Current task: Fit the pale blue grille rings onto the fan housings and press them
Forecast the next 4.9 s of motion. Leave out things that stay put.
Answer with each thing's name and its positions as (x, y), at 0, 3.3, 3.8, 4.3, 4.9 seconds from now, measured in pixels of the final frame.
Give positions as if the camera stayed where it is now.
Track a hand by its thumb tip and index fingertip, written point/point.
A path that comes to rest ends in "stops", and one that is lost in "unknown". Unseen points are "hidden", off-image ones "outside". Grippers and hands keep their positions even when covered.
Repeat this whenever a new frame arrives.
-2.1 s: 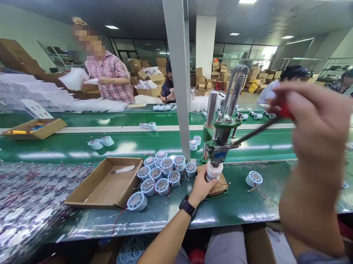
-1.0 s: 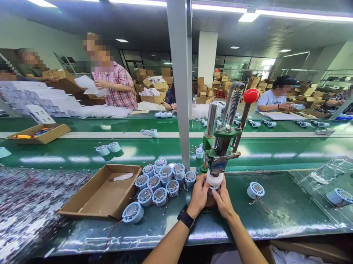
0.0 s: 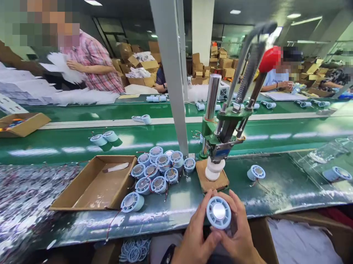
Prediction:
pale blue fan housing with grille ring: (218, 213) (196, 206) (167, 190) (167, 190) hidden
left hand: (214, 230)/(208, 194) (160, 218)/(161, 217) outside outside outside
right hand: (216, 222)/(229, 193) (192, 210)/(185, 198) unknown

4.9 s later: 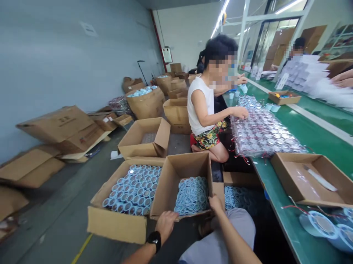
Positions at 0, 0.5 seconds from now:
deep cardboard box of blue rings: (184, 186) (183, 198)
left hand: (178, 220)/(180, 218) (162, 194)/(160, 192)
right hand: (205, 196)/(207, 193) (211, 214)/(212, 210)

